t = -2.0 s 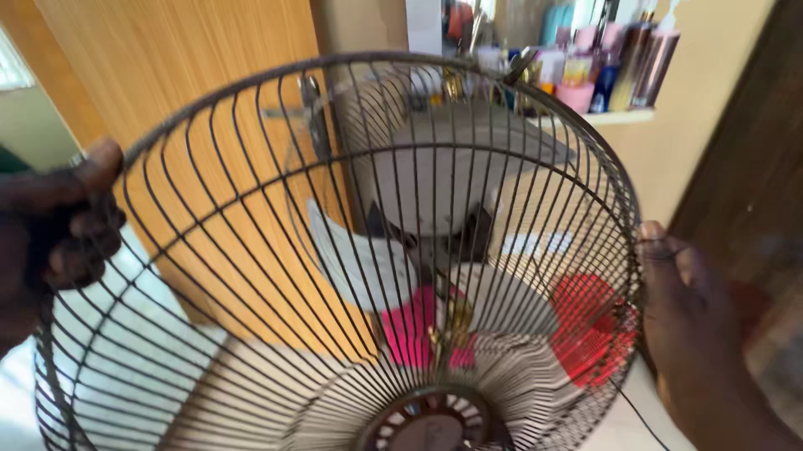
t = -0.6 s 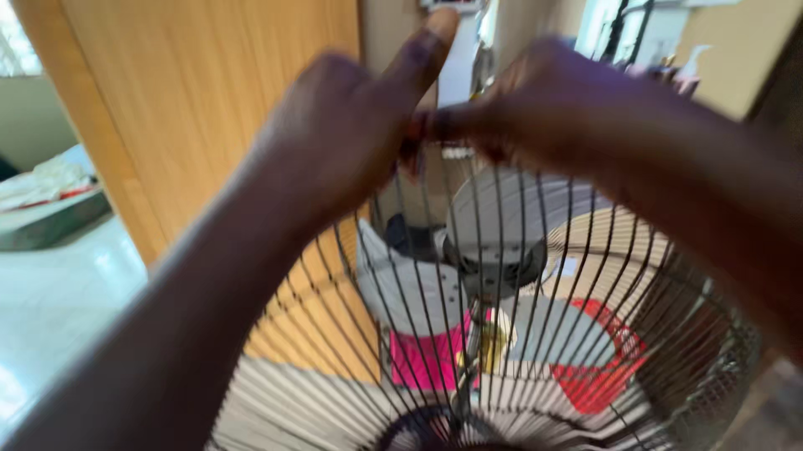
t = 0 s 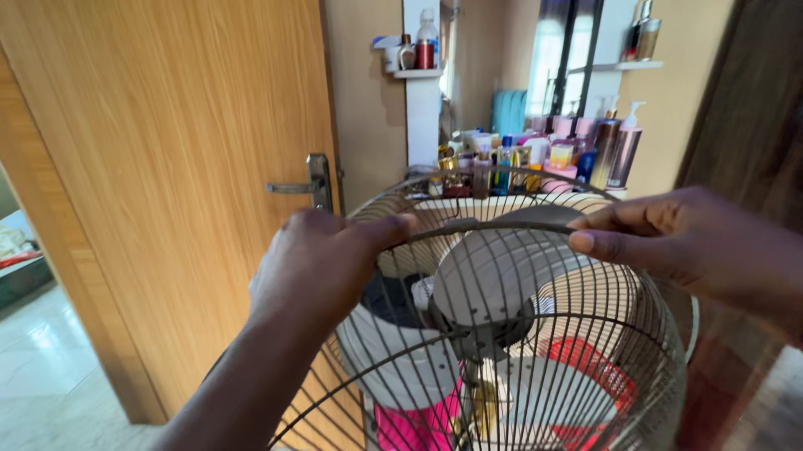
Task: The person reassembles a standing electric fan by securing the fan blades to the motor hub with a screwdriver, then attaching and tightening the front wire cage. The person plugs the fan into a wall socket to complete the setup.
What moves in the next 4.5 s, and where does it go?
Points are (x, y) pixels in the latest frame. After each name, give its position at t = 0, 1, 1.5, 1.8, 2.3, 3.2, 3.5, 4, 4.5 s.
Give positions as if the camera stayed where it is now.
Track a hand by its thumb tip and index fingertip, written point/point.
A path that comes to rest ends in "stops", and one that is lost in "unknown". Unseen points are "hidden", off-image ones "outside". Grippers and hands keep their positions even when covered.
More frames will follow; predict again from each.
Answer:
front wire fan cage: (464, 376) (501, 321) (518, 322) (518, 324) (520, 319) (503, 332) (501, 329) (512, 328) (504, 324)
left hand: (406, 222)/(354, 288) (475, 151)/(474, 155) (479, 159)/(470, 160) (478, 159)/(475, 151) (482, 160)/(475, 155) (486, 155)/(481, 153) (487, 160)/(482, 156) (495, 159)/(485, 158) (498, 158)/(489, 160)
right hand: (580, 241)/(579, 241) (596, 146)/(597, 183) (583, 163)/(585, 182) (588, 165)/(591, 186) (577, 169)/(582, 187) (585, 178)/(591, 193) (582, 185)/(590, 204) (602, 178)/(597, 186) (565, 177)/(568, 171)

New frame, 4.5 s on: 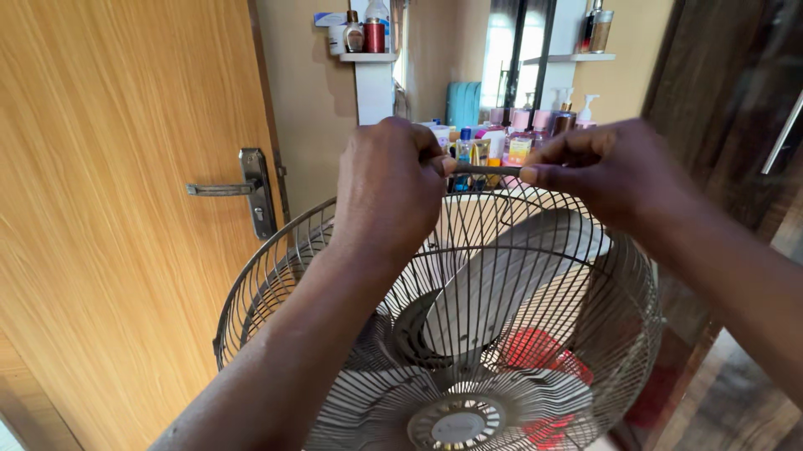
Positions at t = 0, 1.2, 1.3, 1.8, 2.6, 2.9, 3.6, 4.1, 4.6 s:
front wire fan cage: (464, 338) (442, 345) (441, 345) (473, 333) (458, 341) (456, 334) (446, 340) (450, 336) (451, 345)
left hand: (451, 156)/(441, 158) (427, 162)/(422, 163) (428, 164)/(421, 161) (428, 161)/(418, 159) (422, 170)/(413, 168) (295, 233)/(292, 220) (218, 389)/(215, 375) (268, 267)/(271, 234) (434, 165)/(427, 166)
right hand: (523, 173)/(526, 166) (576, 236)/(602, 291) (593, 221)/(600, 266) (619, 196)/(611, 209) (603, 204)/(613, 240) (604, 204)/(624, 241) (602, 200)/(610, 235) (597, 209)/(613, 243) (604, 167)/(618, 161)

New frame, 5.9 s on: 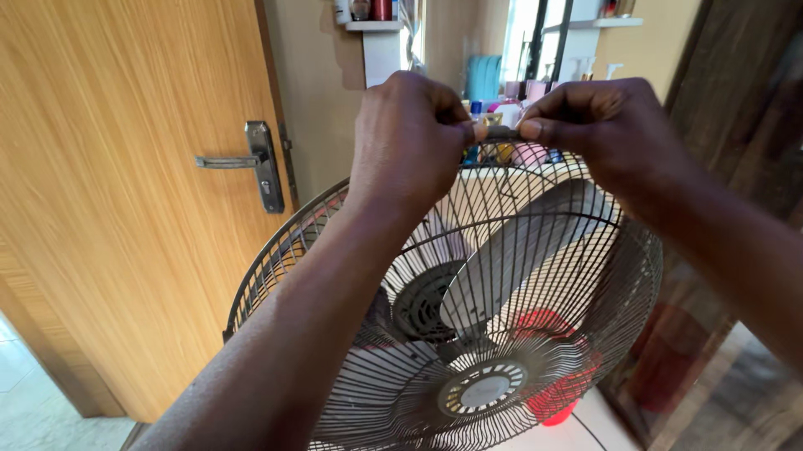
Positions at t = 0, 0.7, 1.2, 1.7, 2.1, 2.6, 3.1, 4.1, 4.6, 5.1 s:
front wire fan cage: (470, 313) (486, 318) (479, 318) (470, 316) (474, 317) (467, 322) (463, 345) (478, 310) (482, 302) (476, 305)
left hand: (478, 125)/(464, 125) (461, 165)/(463, 151) (456, 140)/(449, 135) (454, 138)/(445, 136) (445, 129)/(442, 123) (435, 133)/(429, 141) (435, 187)/(425, 185) (453, 109)/(442, 112) (445, 116)/(433, 120) (444, 119)/(432, 122)
right hand: (530, 127)/(522, 126) (526, 149)/(514, 136) (519, 134)/(513, 127) (522, 140)/(515, 133) (520, 131)/(512, 121) (514, 137)/(509, 127) (526, 190)/(514, 177) (523, 116)/(513, 118) (512, 121)/(507, 111) (513, 121)/(506, 112)

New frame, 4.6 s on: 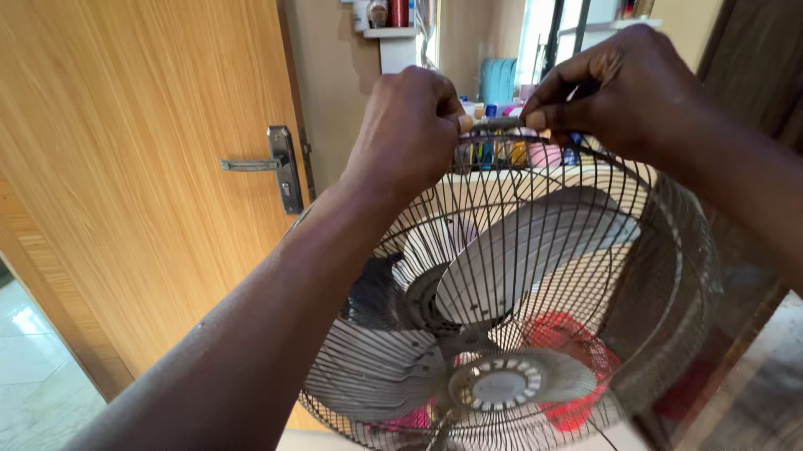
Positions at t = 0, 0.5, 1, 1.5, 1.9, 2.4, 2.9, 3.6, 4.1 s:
front wire fan cage: (502, 301) (496, 304) (493, 306) (496, 316) (490, 315) (492, 312) (495, 305) (477, 301) (478, 303)
standing electric fan: (457, 321) (457, 321) (457, 321) (457, 321) (457, 321) (457, 321) (457, 321) (439, 321) (443, 311)
left hand: (468, 113)/(456, 116) (467, 115)/(455, 119) (467, 124)/(460, 117) (476, 139)/(472, 140) (483, 138)/(480, 140) (472, 141)/(501, 125) (491, 134)/(505, 133) (265, 309)/(276, 293) (280, 313)/(278, 310)
right hand: (536, 118)/(531, 107) (538, 118)/(530, 109) (534, 127)/(528, 116) (545, 142)/(548, 127) (553, 164)/(558, 132) (578, 136)/(566, 134) (486, 76)/(492, 125) (488, 88)/(503, 134) (360, 156)/(375, 144)

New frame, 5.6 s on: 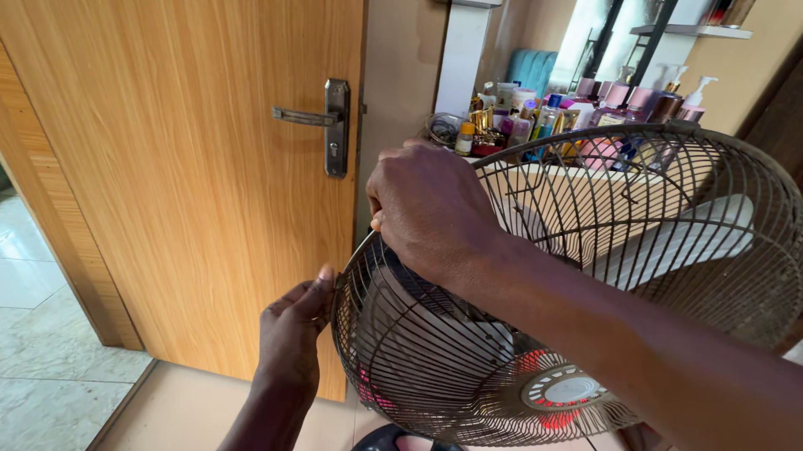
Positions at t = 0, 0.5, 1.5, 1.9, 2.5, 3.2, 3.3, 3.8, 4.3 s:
front wire fan cage: (565, 294) (564, 290) (559, 289) (537, 302) (519, 307) (463, 289) (461, 289) (459, 295) (467, 299)
standing electric fan: (533, 307) (527, 304) (512, 321) (471, 363) (494, 351) (487, 314) (485, 314) (480, 323) (486, 316)
left hand: (325, 272)/(338, 290) (331, 280)/(336, 293) (305, 348)/(314, 336) (317, 406)/(330, 402) (362, 444)/(373, 393) (387, 446)/(386, 434) (385, 439)/(384, 428) (362, 425)/(362, 418) (375, 437)/(378, 426)
right hand: (376, 222)/(387, 219) (377, 226)/(385, 225) (372, 207)/(379, 208) (331, 245)/(337, 244) (313, 405)/(325, 387) outside outside outside/(327, 445) (320, 434)/(311, 434)

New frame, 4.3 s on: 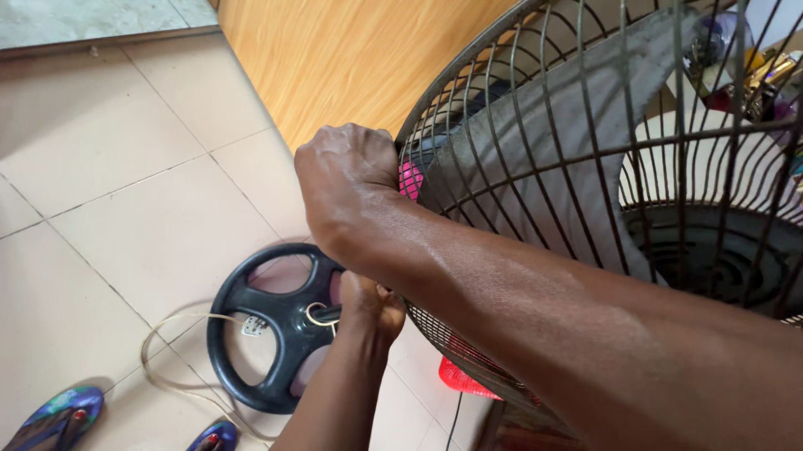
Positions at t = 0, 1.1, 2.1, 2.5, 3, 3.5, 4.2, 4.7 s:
front wire fan cage: (615, 225) (587, 217) (615, 268) (618, 265) (617, 264) (602, 236) outside outside
standing electric fan: (640, 263) (600, 255) (621, 255) (624, 251) (623, 251) (614, 249) outside outside
left hand: (372, 248)/(380, 243) (386, 279)/(388, 264) (376, 215)/(430, 273) (386, 219)/(435, 282) (390, 220)/(445, 282) (375, 242)/(392, 245) (444, 127)/(456, 94) (756, 126)/outside
right hand: (343, 191)/(332, 182) (353, 204)/(343, 189) (361, 117)/(360, 96) (377, 98)/(374, 87) (387, 105)/(392, 100) (369, 166)/(364, 163) (500, 247)/(502, 243) (560, 267)/(562, 254)

